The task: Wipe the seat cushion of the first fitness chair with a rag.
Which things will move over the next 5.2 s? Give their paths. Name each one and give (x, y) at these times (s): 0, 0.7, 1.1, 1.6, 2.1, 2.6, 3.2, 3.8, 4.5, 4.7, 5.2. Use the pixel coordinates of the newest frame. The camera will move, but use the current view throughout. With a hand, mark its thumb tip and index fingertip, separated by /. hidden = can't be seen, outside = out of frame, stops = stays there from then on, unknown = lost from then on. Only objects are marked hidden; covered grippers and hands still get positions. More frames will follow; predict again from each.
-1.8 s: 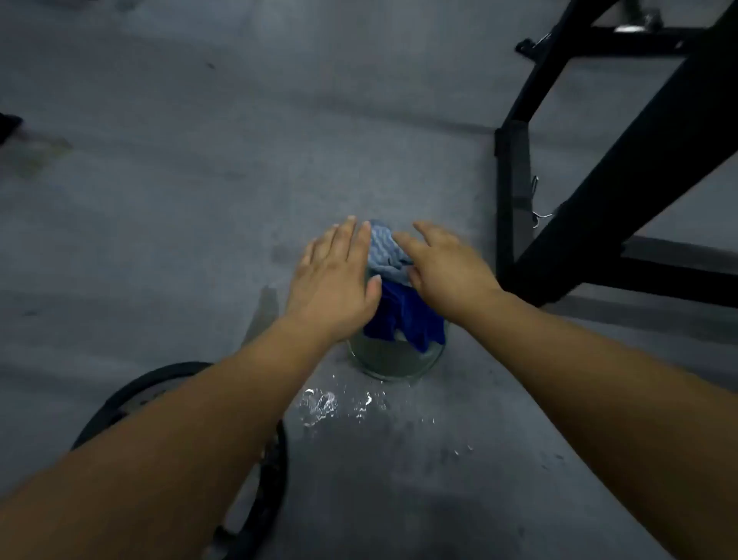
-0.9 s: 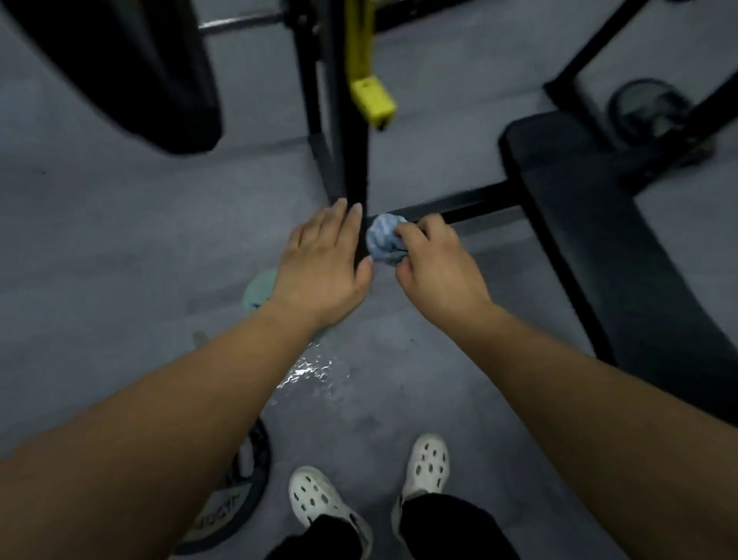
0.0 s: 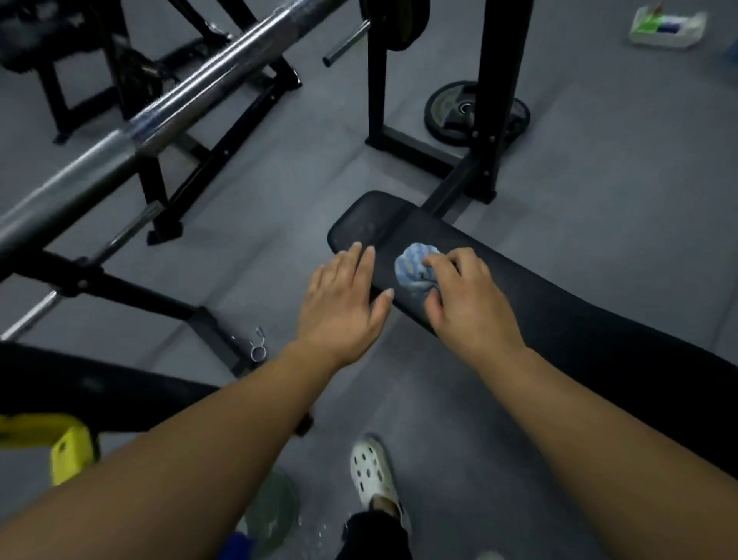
light blue patterned rag: (417, 267) (386, 239) (361, 225) (360, 249) (361, 228) (363, 230) (359, 226) (384, 223) (377, 218) (390, 243) (355, 235)
left hand: (389, 287)/(366, 246) (367, 234)/(360, 214) (355, 236)/(347, 218) (348, 248)/(339, 230) (349, 252)/(339, 232) (381, 238)/(376, 220) (363, 230)/(357, 209) (395, 236)/(393, 214) (399, 223)/(389, 203) (395, 249)/(397, 222) (365, 241)/(351, 220)
right hand: (435, 291)/(431, 266) (379, 245)/(382, 224) (359, 229)/(362, 213) (365, 254)/(357, 240) (365, 231)/(359, 220) (397, 230)/(397, 214) (403, 230)/(403, 220) (407, 230)/(404, 215) (414, 257)/(417, 238) (420, 256)/(422, 241) (421, 257)/(422, 245)

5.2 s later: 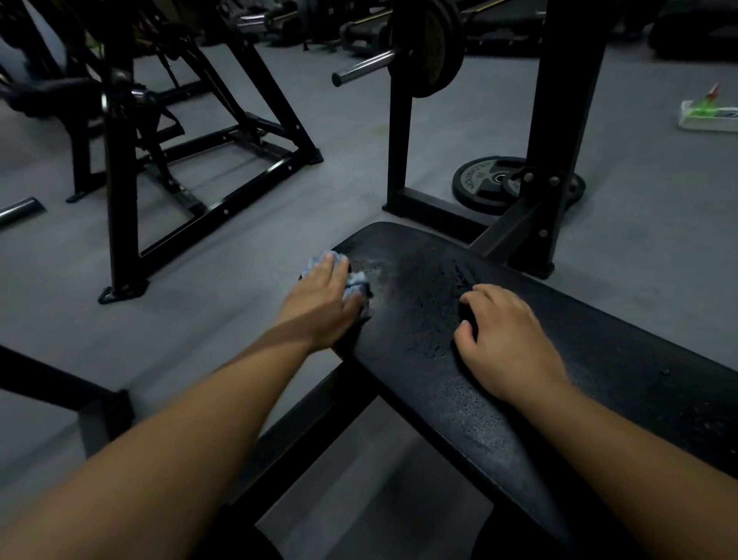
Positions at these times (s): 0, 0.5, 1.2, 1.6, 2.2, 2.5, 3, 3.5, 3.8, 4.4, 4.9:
light blue patterned rag: (341, 279) (395, 255) (429, 316) (409, 325) (463, 281) (479, 297) (496, 319) (487, 357) (591, 337) (597, 405) (627, 383)
left hand: (357, 288)/(339, 257) (427, 268)/(410, 241) (418, 297)/(411, 243) (390, 286)/(393, 258) (412, 286)/(422, 255) (455, 283)/(464, 255) (454, 285)/(465, 256) (467, 305)/(488, 276) (515, 344)/(523, 303) (513, 352)/(521, 310) (575, 394)/(581, 343)
right hand: (464, 322)/(464, 303) (466, 323)/(463, 306) (476, 310)/(477, 295) (405, 325)/(410, 288) (443, 280)/(461, 253) (477, 291)/(497, 264) (443, 319)/(470, 300) (455, 360)/(477, 328) (530, 325)/(556, 324) (588, 412)/(604, 371) (607, 387)/(614, 350)

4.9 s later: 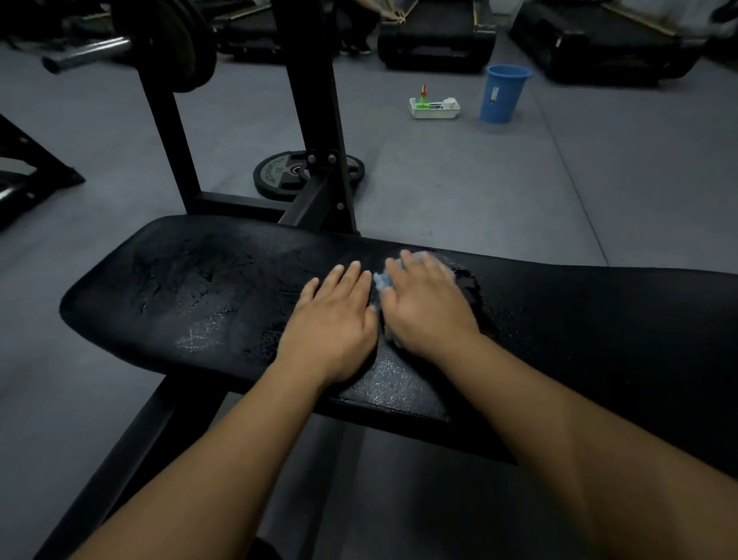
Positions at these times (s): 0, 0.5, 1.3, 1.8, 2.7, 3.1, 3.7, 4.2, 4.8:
light blue patterned rag: (401, 281) (434, 313) (549, 338) (516, 272) (606, 366) (592, 318) (661, 340) (677, 368) (692, 310)
left hand: (370, 300)/(365, 263) (402, 300)/(398, 263) (474, 320)/(468, 278) (479, 315)/(472, 274) (550, 350)/(534, 301) (562, 327)/(546, 285) (563, 328)/(547, 286) (636, 370)/(612, 316) (678, 377)/(647, 317)
right hand: (388, 287)/(389, 261) (435, 329)/(420, 295) (556, 340)/(537, 313) (512, 276)/(509, 276) (610, 402)/(573, 356) (590, 336)/(562, 308) (647, 349)/(646, 318) (673, 398)/(639, 356) (710, 313)/(686, 288)

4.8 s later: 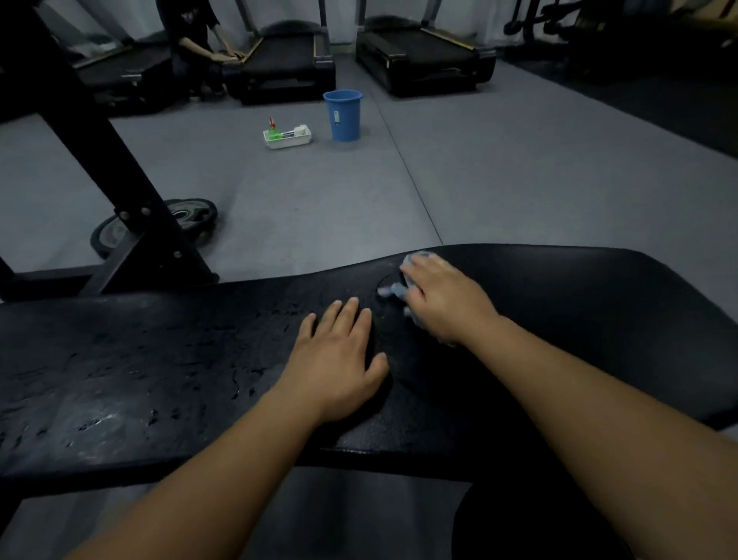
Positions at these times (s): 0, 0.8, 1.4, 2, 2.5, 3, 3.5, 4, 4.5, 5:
light blue patterned rag: (408, 284) (479, 330) (454, 325) (481, 268) (513, 302) (560, 345) (570, 281) (595, 287) (654, 341) (612, 282)
left hand: (381, 346)/(366, 300) (396, 333)/(386, 299) (423, 305)/(409, 273) (428, 299)/(415, 265) (427, 304)/(416, 270) (520, 340)/(497, 298) (524, 322)/(501, 280) (526, 319)/(515, 280) (614, 342)/(588, 299) (599, 307)/(584, 269)
right hand: (413, 284)/(406, 266) (479, 341)/(471, 308) (458, 349)/(440, 314) (487, 257)/(480, 245) (507, 310)/(497, 295) (570, 365)/(542, 334) (577, 267)/(567, 261) (588, 294)/(578, 275) (666, 358)/(638, 337) (621, 263)/(617, 255)

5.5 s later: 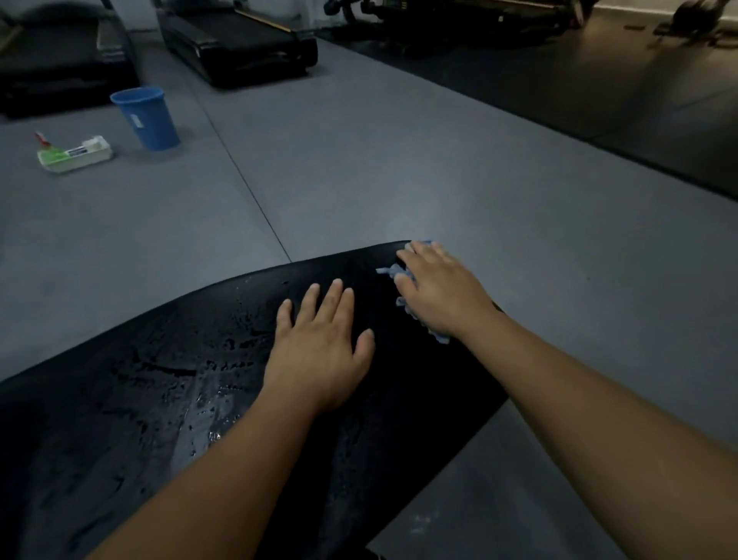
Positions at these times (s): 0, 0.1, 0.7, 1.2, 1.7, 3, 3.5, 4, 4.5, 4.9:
light blue patterned rag: (407, 283) (417, 291) (447, 316) (429, 314) (415, 275) (423, 298) (408, 260) (390, 281) (398, 351) (395, 341)
left hand: (365, 324)/(347, 281) (367, 325)/(348, 282) (366, 327)/(347, 286) (367, 326)/(349, 284) (366, 323)/(350, 280) (367, 327)/(351, 282) (360, 330)/(335, 281) (342, 324)/(332, 282) (339, 329)/(332, 287) (325, 336)/(320, 294)
right hand: (399, 272)/(399, 252) (411, 288)/(408, 262) (451, 292)/(433, 299) (427, 338)/(407, 308) (414, 268)/(406, 252) (421, 297)/(419, 272) (401, 260)/(395, 253) (379, 303)/(372, 274) (428, 391)/(386, 351) (423, 379)/(386, 334)

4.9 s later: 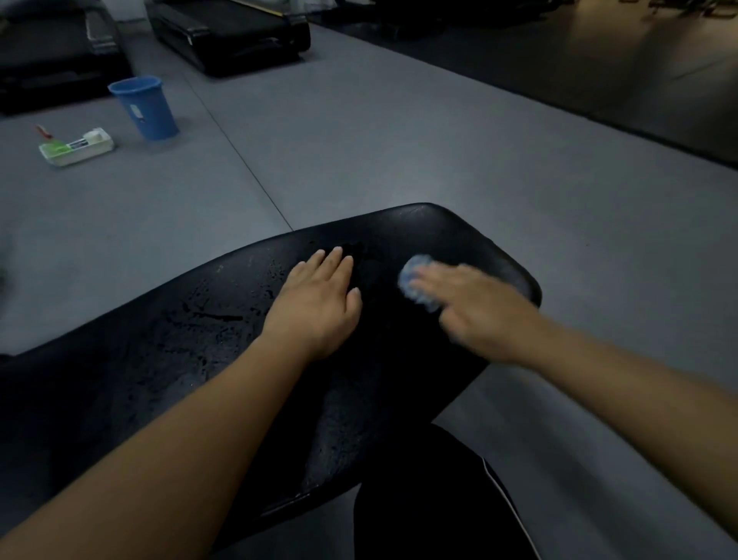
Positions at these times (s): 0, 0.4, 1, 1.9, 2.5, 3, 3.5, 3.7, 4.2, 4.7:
light blue patterned rag: (420, 282) (400, 252) (369, 225) (352, 320) (356, 231) (351, 238) (309, 325) (354, 253) (326, 228) (290, 315)
left hand: (355, 284)/(346, 249) (343, 285)/(332, 250) (337, 282)/(324, 248) (302, 297)/(291, 264) (291, 298)/(280, 263) (285, 297)/(271, 263) (272, 308)/(257, 272) (258, 312)/(256, 273) (247, 309)/(236, 272) (238, 313)/(231, 278)
right hand: (448, 310)/(410, 279) (420, 275)/(390, 243) (365, 238)/(353, 223) (378, 357)/(337, 323) (368, 244)/(349, 225) (348, 258)/(336, 234) (324, 371)/(290, 330) (358, 273)/(341, 246) (321, 241)/(314, 222) (296, 361)/(278, 322)

